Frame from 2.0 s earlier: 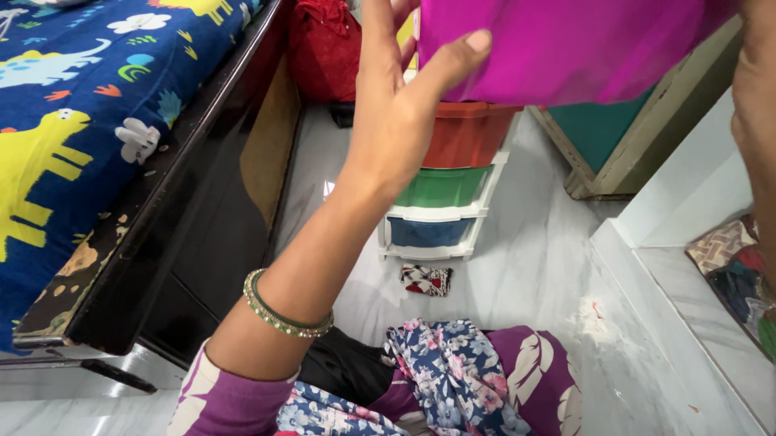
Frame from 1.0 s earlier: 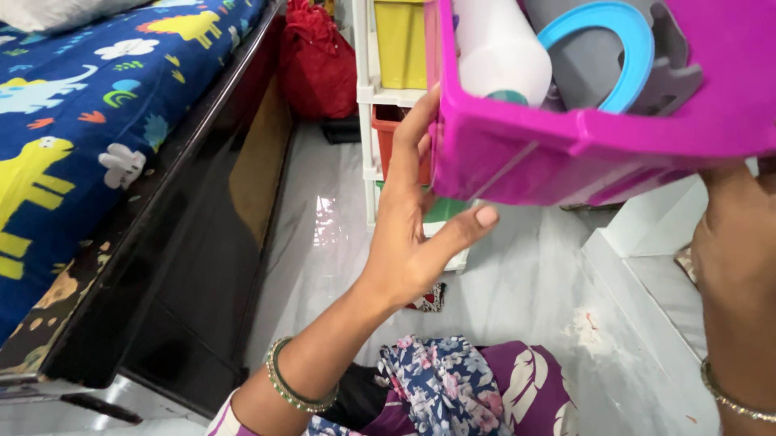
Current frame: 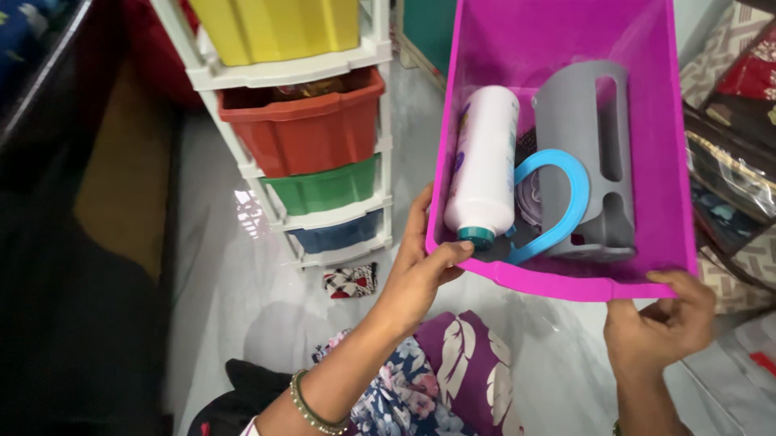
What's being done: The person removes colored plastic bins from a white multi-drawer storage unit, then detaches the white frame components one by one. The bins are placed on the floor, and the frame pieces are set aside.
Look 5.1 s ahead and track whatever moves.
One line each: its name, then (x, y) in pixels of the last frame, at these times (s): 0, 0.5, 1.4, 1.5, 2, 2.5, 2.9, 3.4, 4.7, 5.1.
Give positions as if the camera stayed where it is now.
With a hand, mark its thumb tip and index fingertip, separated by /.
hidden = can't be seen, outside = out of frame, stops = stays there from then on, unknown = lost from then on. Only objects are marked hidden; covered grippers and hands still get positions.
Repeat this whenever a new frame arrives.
magenta plastic bin: (564, 151) (575, 217) (536, 257) (536, 258) (534, 260) (517, 247) (498, 268) stops
yellow plastic bin: (279, 27) (279, 27) (279, 27) (279, 27) (279, 27) (279, 27) (279, 27) (279, 27) (332, 20) (334, 28)
left hand: (465, 249)/(436, 185) (502, 266)/(499, 224) (479, 298)/(478, 270) (478, 299)/(476, 272) (483, 300)/(479, 273) (464, 291)/(461, 258) (404, 252)/(404, 208) (310, 138)/(291, 84) outside outside
right hand: (617, 275)/(662, 278) (599, 306)/(623, 306) (555, 332)/(570, 328) (553, 333)/(569, 329) (549, 339)/(568, 327) (513, 302)/(526, 287) (434, 246)/(439, 234) (359, 119)/(359, 82) outside outside

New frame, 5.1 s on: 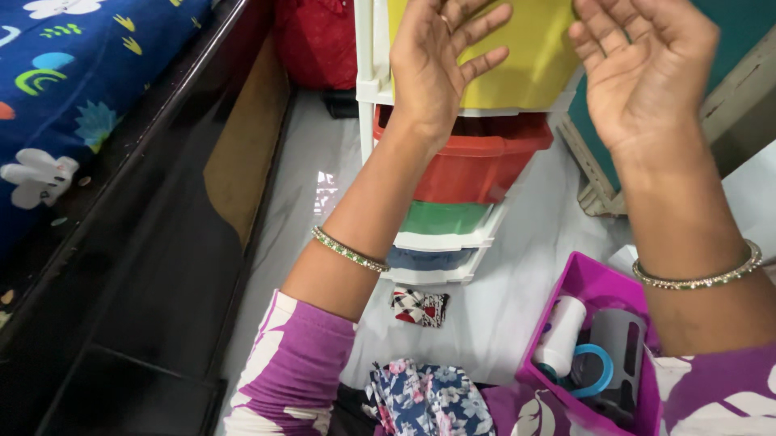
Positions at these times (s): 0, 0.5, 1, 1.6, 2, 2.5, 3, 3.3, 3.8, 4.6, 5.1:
yellow plastic bin: (503, 51) (520, 52) (515, 40) (504, 36) (505, 40) (510, 43) (528, 68) (529, 78) (540, 94) (555, 139) (623, 209)
left hand: outside (463, 8)/(480, 15) (432, 37)/(372, 11) (427, 1)/outside (428, 23)/outside (431, 29)/outside (451, 103)/(400, 34) (464, 162)/(399, 60) (469, 261)/(390, 137) outside/(402, 282) outside/(482, 375)
right hand: outside (643, 29)/(644, 20) (623, 46)/outside (574, 56)/(614, 7) (578, 76)/(619, 32) (594, 72)/(637, 25) (621, 120)/(671, 71) (621, 155)/(656, 100) (640, 199)/(682, 167) (660, 302)/(702, 290) (736, 389)/outside

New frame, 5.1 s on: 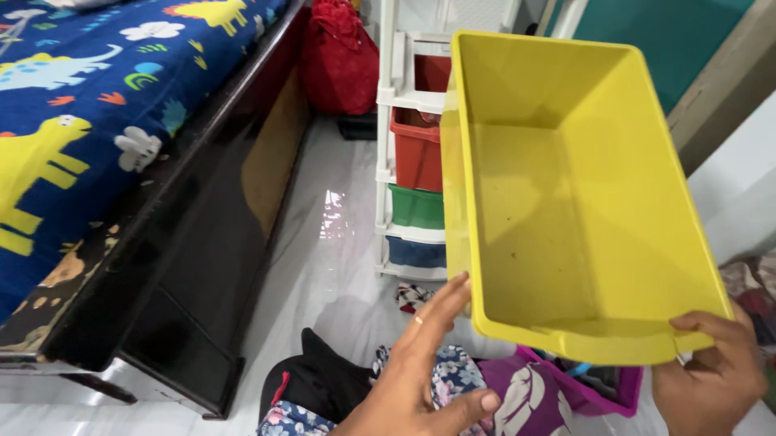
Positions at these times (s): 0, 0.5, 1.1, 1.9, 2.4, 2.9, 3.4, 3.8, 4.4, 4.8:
yellow plastic bin: (572, 200) (714, 260) outside outside outside outside outside outside outside (608, 309)
left hand: (493, 391)/(466, 287) (562, 433)/(554, 329) outside outside outside outside outside outside outside outside/(587, 413)
right hand: (653, 326)/(678, 320) (731, 425)/outside outside outside outside outside outside outside outside outside/(619, 434)

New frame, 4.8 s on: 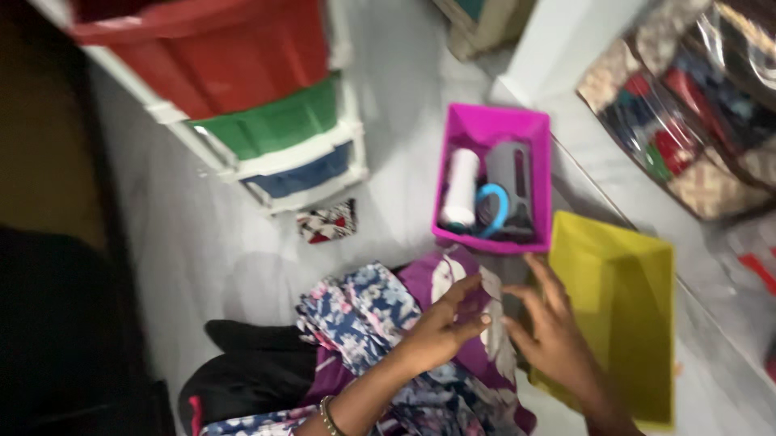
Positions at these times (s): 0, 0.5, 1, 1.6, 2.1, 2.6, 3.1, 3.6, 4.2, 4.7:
red plastic bin: (212, 51) (212, 51) (212, 51) (218, 28) (217, 26) (221, 31) (241, 43) (236, 39) (238, 48) (245, 62)
left hand: (488, 321)/(478, 278) (305, 237)/(290, 180) (154, 91)/(145, 64) (43, 64)/(105, 49) (38, 68)/(104, 63) (47, 99)/(107, 83) (92, 110)/(68, 100) (66, 78)/(64, 50) (95, 130)/(72, 88) (129, 189)/(87, 136)
right hand: (504, 322)/(507, 291) (311, 253)/(284, 215) (217, 81)/(223, 26) outside/(258, 7) outside/(254, 3) (290, 17)/(274, 21) (271, 76)/(271, 6) (270, 58)/(274, 29) (297, 89)/(296, 61) (315, 128)/(320, 103)

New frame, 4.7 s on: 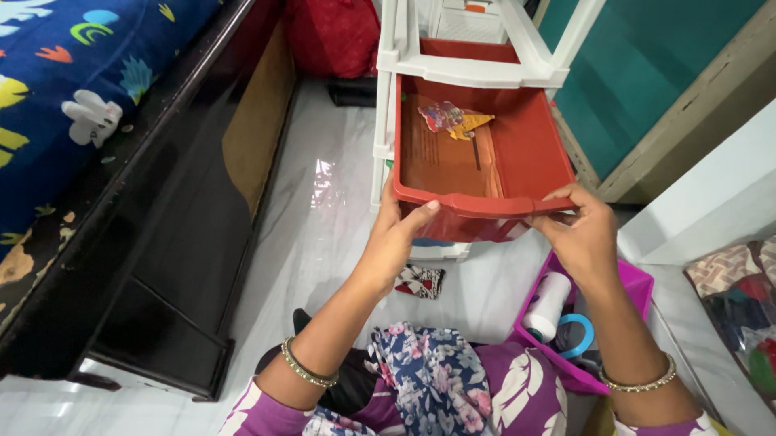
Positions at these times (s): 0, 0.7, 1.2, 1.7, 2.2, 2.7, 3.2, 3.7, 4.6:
red plastic bin: (479, 151) (480, 165) (484, 180) (481, 195) (496, 214) (558, 289) (715, 401) outside outside
left hand: (433, 204)/(407, 161) (432, 235)/(404, 185) (411, 233)/(395, 200) (409, 282)/(393, 221) (421, 316)/(404, 248) (488, 393)/(467, 315) outside/(625, 391) outside/(684, 423) outside/(711, 391)
right hand: (529, 216)/(542, 202) (534, 242)/(549, 228) (538, 277)/(556, 266) (543, 306)/(556, 296) (567, 338)/(582, 326) (649, 435)/(660, 418) outside outside outside

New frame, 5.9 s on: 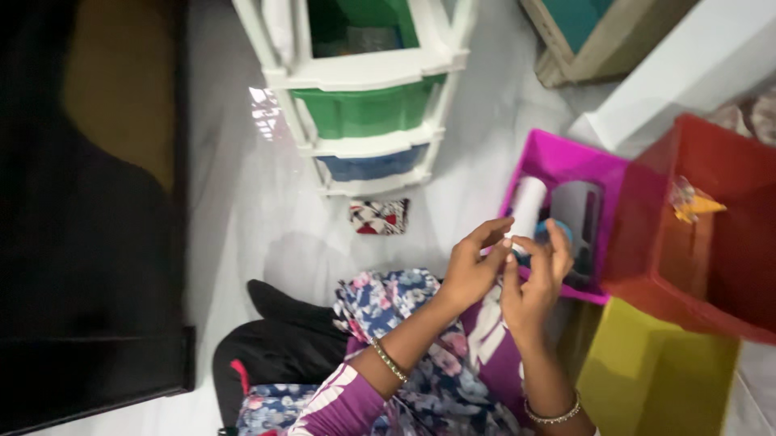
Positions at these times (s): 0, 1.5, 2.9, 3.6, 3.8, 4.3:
green plastic bin: (364, 107) (383, 111) (384, 113) (381, 131) (383, 136) (390, 144)
left hand: (509, 242)/(511, 221) (338, 100)/(333, 102) (346, 128)/(344, 136) (351, 182)/(347, 181) (354, 192)/(349, 191) (337, 210)/(316, 206)
right hand: (509, 254)/(516, 239) (419, 93)/(411, 97) (412, 126)/(407, 128) (420, 174)/(415, 172) (436, 179)/(435, 178) (454, 182)/(450, 178)

